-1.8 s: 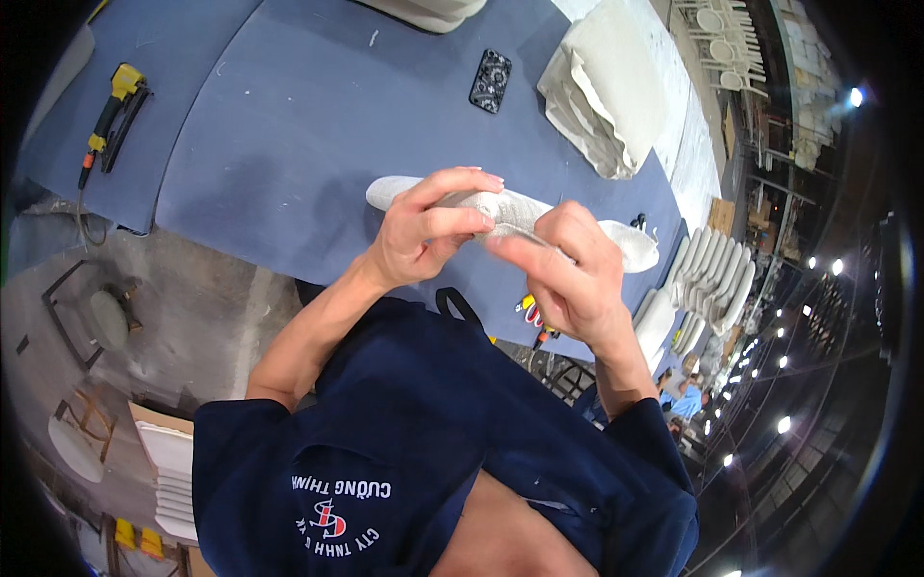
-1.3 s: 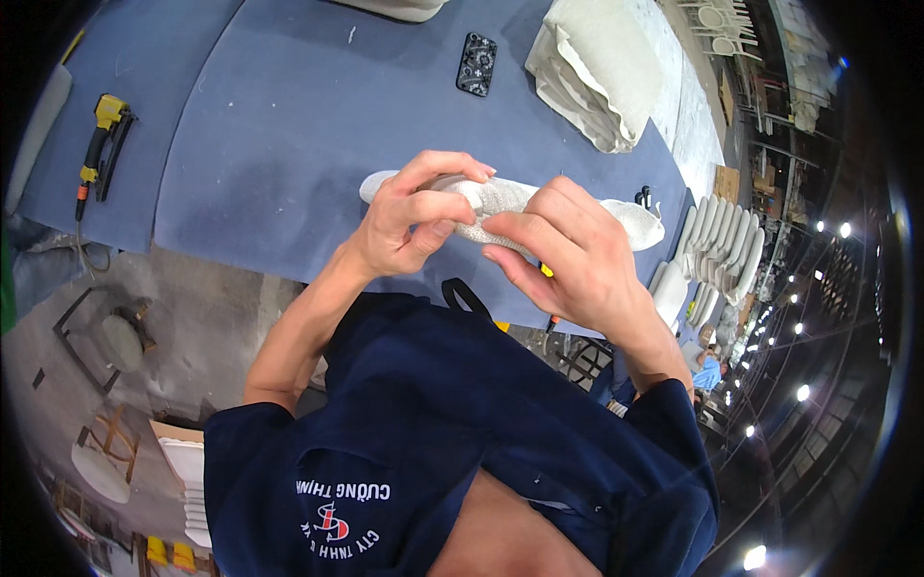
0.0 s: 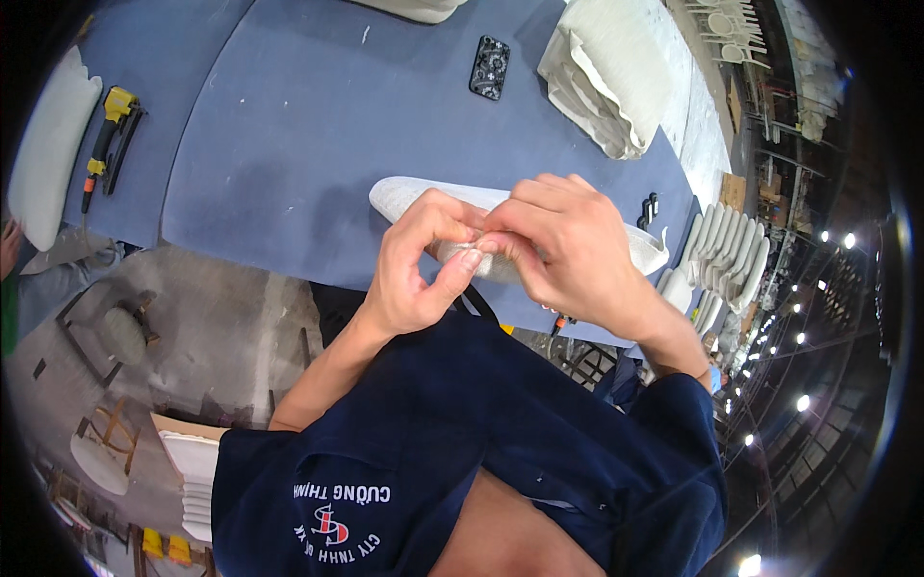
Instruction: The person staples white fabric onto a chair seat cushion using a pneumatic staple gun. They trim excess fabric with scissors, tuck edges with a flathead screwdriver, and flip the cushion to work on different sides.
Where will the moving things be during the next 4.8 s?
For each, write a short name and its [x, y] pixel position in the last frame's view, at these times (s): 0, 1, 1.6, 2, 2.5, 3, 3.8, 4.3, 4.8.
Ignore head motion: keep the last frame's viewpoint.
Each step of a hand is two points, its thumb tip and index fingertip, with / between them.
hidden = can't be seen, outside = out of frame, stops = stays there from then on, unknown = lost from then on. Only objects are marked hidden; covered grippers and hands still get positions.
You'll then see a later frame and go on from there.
white fabric-covered seat cushion: [488, 216] [643, 254] [598, 215] [596, 209] [578, 255] [558, 259] [532, 242] [533, 228] [560, 225]
yellow and blue flathead screwdriver: [557, 245] [557, 245] [557, 245] [557, 245] [555, 241] [688, 299] [730, 308] [735, 308] [714, 276]
left hand: [472, 259]/[469, 235] [690, 186]/[683, 158] [664, 204]/[638, 184] [630, 206]/[623, 180] [589, 279]/[609, 250] [587, 283]/[605, 252] [594, 270]/[598, 234] [604, 255]/[606, 224] [615, 233]/[621, 203]
right hand: [488, 242]/[497, 228] [662, 185]/[633, 182] [622, 197]/[594, 194] [608, 196]/[584, 201] [550, 226]/[557, 228] [687, 280]/[681, 272] [706, 277]/[708, 269] [710, 275]/[708, 266] [694, 248]/[692, 240]

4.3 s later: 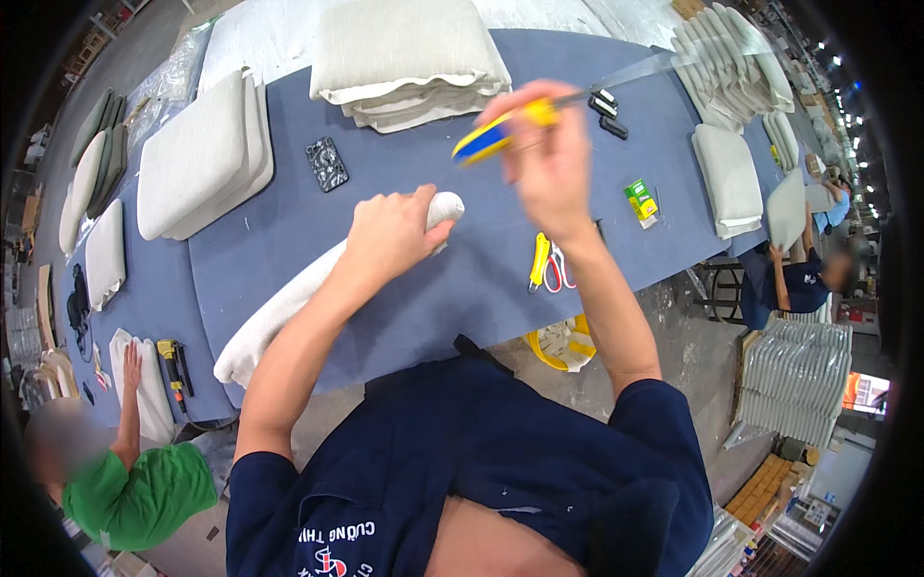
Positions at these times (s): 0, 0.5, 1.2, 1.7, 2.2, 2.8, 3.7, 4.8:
white fabric-covered seat cushion: [325, 277] [341, 256] [329, 254] [341, 242] [332, 242] [325, 257] [383, 319] [356, 301]
yellow and blue flathead screwdriver: [543, 111] [488, 120] [579, 204] [464, 217] stops
yellow and black pneumatic staple gun: [590, 247] [590, 247] [590, 247] [590, 247] [574, 221] [453, 230] [578, 243] [583, 265]
left hand: [447, 223]/[428, 196] [431, 197]/[420, 166] [416, 182]/[410, 150] [395, 168]/[405, 126] [405, 167]/[409, 134] [399, 179]/[410, 148] [485, 275]/[482, 269] [348, 395]/[317, 373]
right hand: [495, 124]/[496, 116] [477, 120]/[479, 114] [520, 173]/[538, 162] [511, 221]/[527, 208] [563, 225]/[575, 214] [427, 237]/[435, 217] [564, 249]/[582, 234] [446, 276]/[434, 298]

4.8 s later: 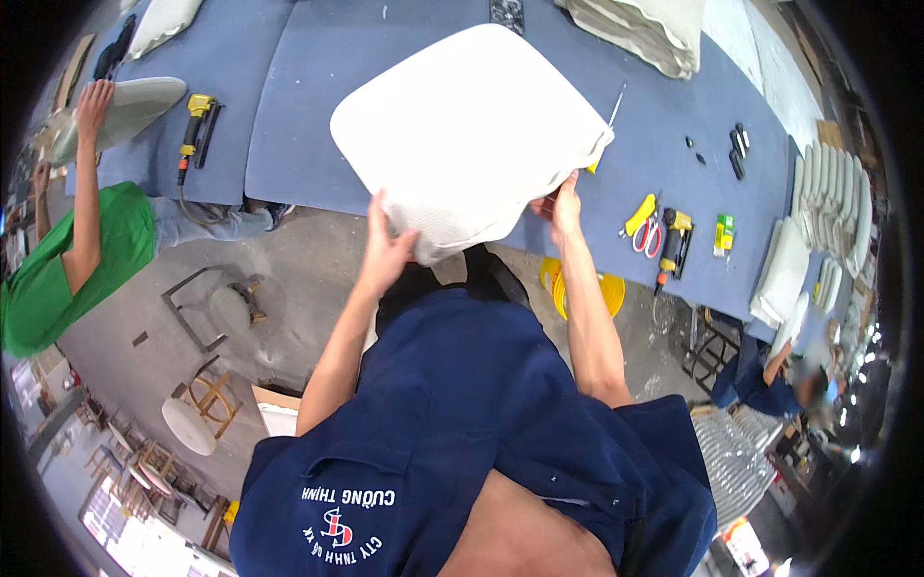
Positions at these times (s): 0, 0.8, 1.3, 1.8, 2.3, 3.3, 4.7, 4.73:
yellow and black pneumatic staple gun: [674, 241] [674, 241] [676, 229] [556, 256] [505, 254] [608, 236] [531, 236] [528, 236]
left hand: [409, 232]/[382, 193] [490, 232]/[484, 214] [484, 217]/[472, 216] [483, 218]/[470, 218] [488, 218]/[475, 214] [510, 201]/[512, 194] [520, 196]/[502, 192] [521, 196]/[503, 192]
right hand: [566, 172]/[535, 186] [493, 229]/[493, 239] [657, 231]/[683, 228] [550, 269]/[558, 245] [500, 267]/[504, 251] [561, 224]/[573, 222] [521, 247]/[532, 236] [520, 248]/[530, 234]

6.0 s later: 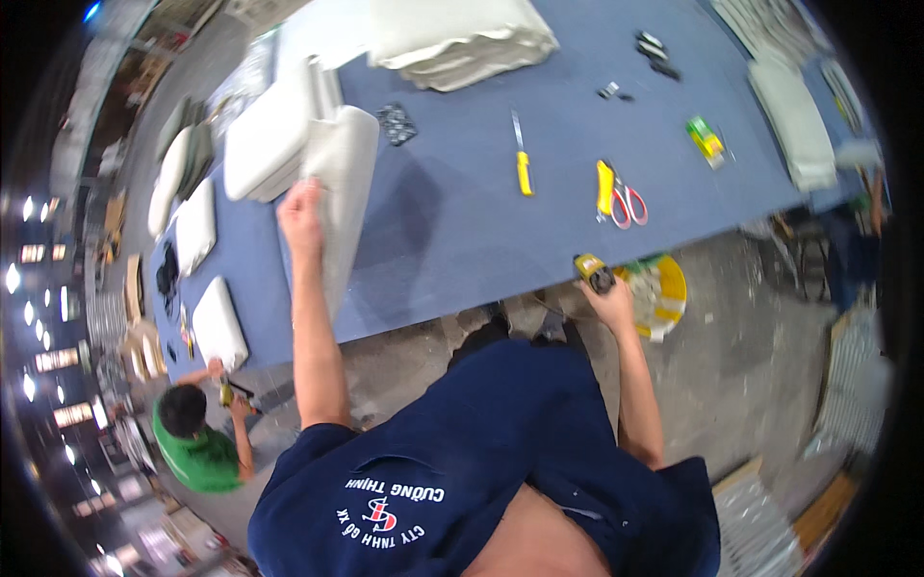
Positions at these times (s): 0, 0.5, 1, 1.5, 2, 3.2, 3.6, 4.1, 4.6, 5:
white fabric-covered seat cushion: [339, 202] [332, 248] [297, 238] [312, 222] [298, 204] stops
yellow and black pneumatic staple gun: [593, 273] [541, 263] [428, 240] [339, 207] [338, 189] [348, 175] [357, 166] [342, 180] [336, 168] [334, 176]
left hand: [316, 185]/[326, 199] [265, 299]/[278, 291] [245, 206]/[266, 217] [326, 119]/[343, 133] [315, 132]/[319, 109] [313, 133]/[335, 130] [318, 146]/[326, 111] [313, 162]/[322, 113] [299, 142]/[315, 122] [301, 152]/[309, 117]
right hand: [581, 284]/[592, 275] [532, 277]/[540, 264] [414, 254]/[421, 238] [344, 224]/[347, 203] [336, 213]/[344, 193] [343, 190]/[352, 169] [345, 194]/[360, 163] [338, 206]/[350, 181] [329, 193]/[339, 166] [329, 197]/[339, 173]

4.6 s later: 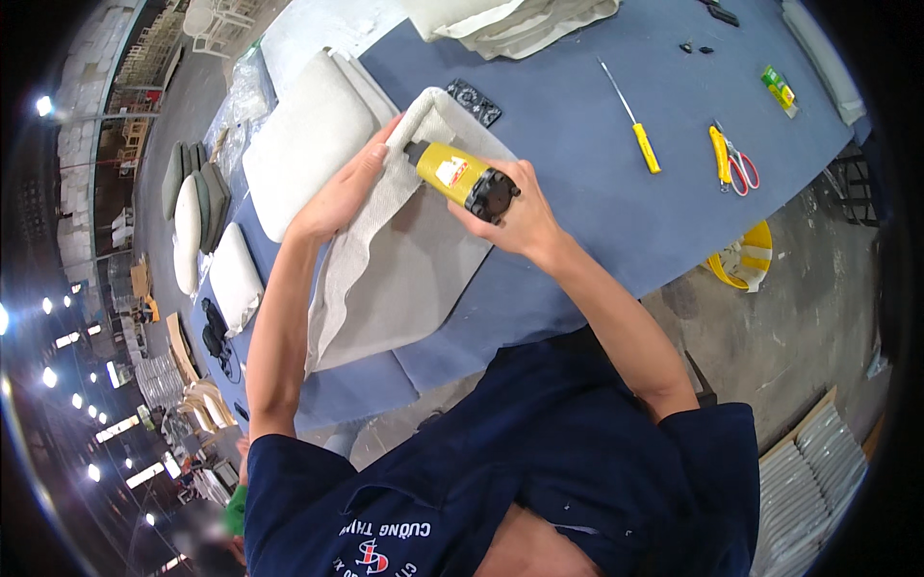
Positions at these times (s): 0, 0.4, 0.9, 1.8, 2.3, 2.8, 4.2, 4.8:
white fabric-covered seat cushion: [407, 245] [408, 244] [410, 254] [408, 250] [389, 249] [402, 258] [399, 261] [389, 263]
yellow and black pneumatic staple gun: [462, 177] [459, 189] [476, 210] [452, 206] [426, 209] [443, 223] [431, 237] [414, 237]
left hand: [388, 148]/[396, 115] [391, 161]/[389, 108] [409, 179]/[409, 113] [391, 191]/[390, 119] [368, 183]/[365, 139] [382, 210]/[374, 150] [363, 221]/[362, 167] [358, 226]/[348, 170]
right hand: [455, 214]/[458, 172] [451, 220]/[457, 182] [460, 235]/[462, 210] [445, 234]/[449, 195] [425, 238]/[426, 199] [439, 260]/[444, 212] [425, 265]/[426, 235] [410, 263]/[416, 243]

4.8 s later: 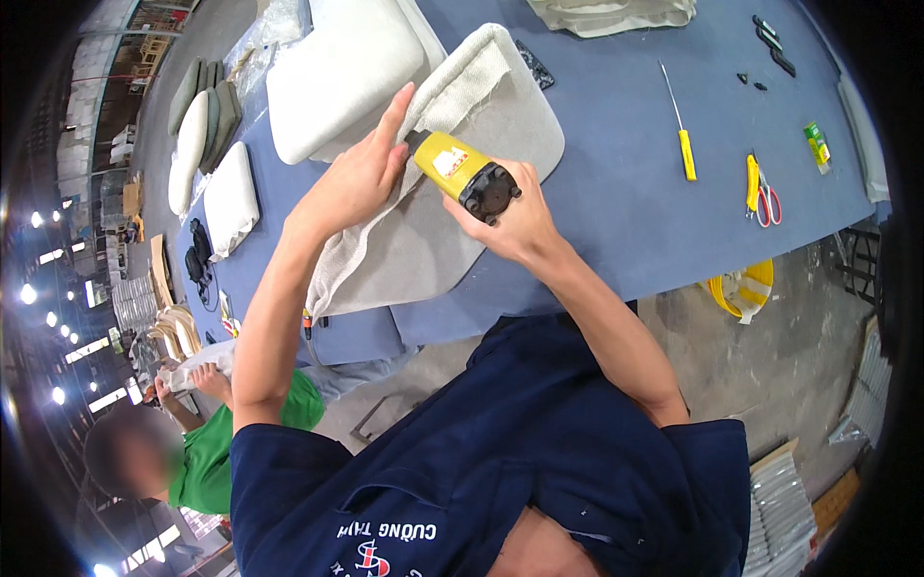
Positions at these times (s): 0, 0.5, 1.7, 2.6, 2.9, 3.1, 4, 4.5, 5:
yellow and black pneumatic staple gun: [462, 173] [458, 185] [446, 219] [473, 246] [473, 236] [456, 227] [449, 232] [433, 216] [425, 233]
left hand: [402, 148]/[407, 86] [397, 162]/[411, 87] [389, 181]/[395, 104] [384, 188]/[395, 152] [381, 202]/[362, 148] [395, 208]/[383, 148] [382, 217]/[378, 147] [360, 201]/[363, 158] [369, 222]/[357, 156]
right hand: [452, 199]/[462, 180] [447, 214]/[454, 185] [438, 240]/[446, 210] [465, 267]/[464, 243] [469, 265]/[470, 236] [451, 258]/[449, 225] [444, 261]/[437, 230] [425, 248]/[426, 211] [426, 266]/[427, 235]

